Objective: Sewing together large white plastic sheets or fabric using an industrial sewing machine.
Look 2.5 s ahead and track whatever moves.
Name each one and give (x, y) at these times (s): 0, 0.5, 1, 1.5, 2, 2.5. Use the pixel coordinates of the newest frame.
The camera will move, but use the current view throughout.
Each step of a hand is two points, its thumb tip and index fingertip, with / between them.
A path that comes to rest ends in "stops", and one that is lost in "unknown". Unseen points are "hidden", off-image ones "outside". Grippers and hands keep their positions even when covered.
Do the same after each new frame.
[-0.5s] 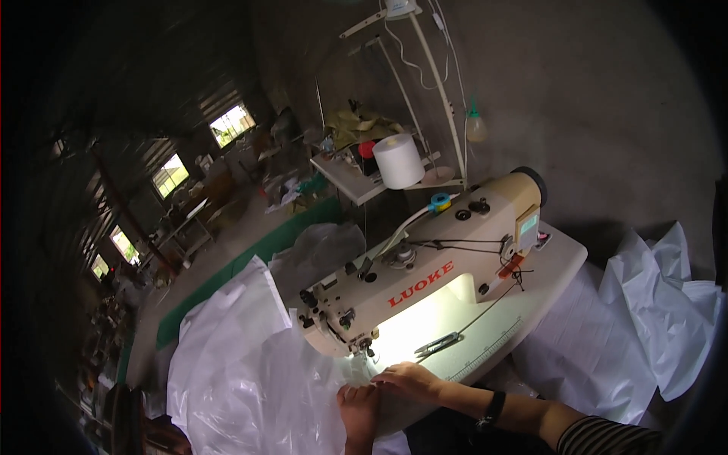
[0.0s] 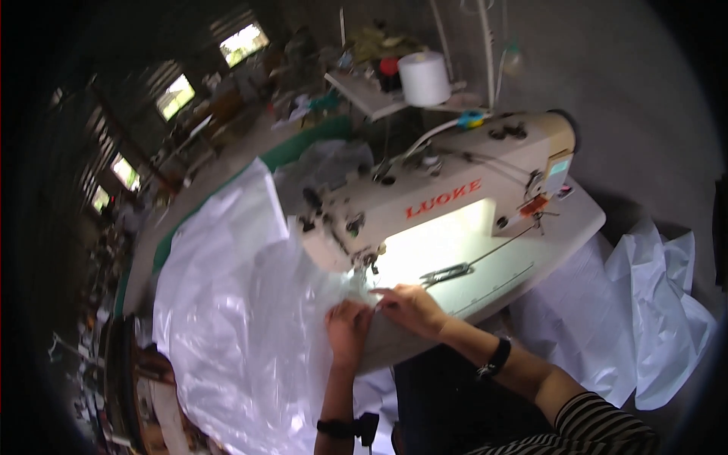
right hand: (385, 309)/(373, 293) (387, 311)/(377, 296) (385, 309)/(384, 301) stops

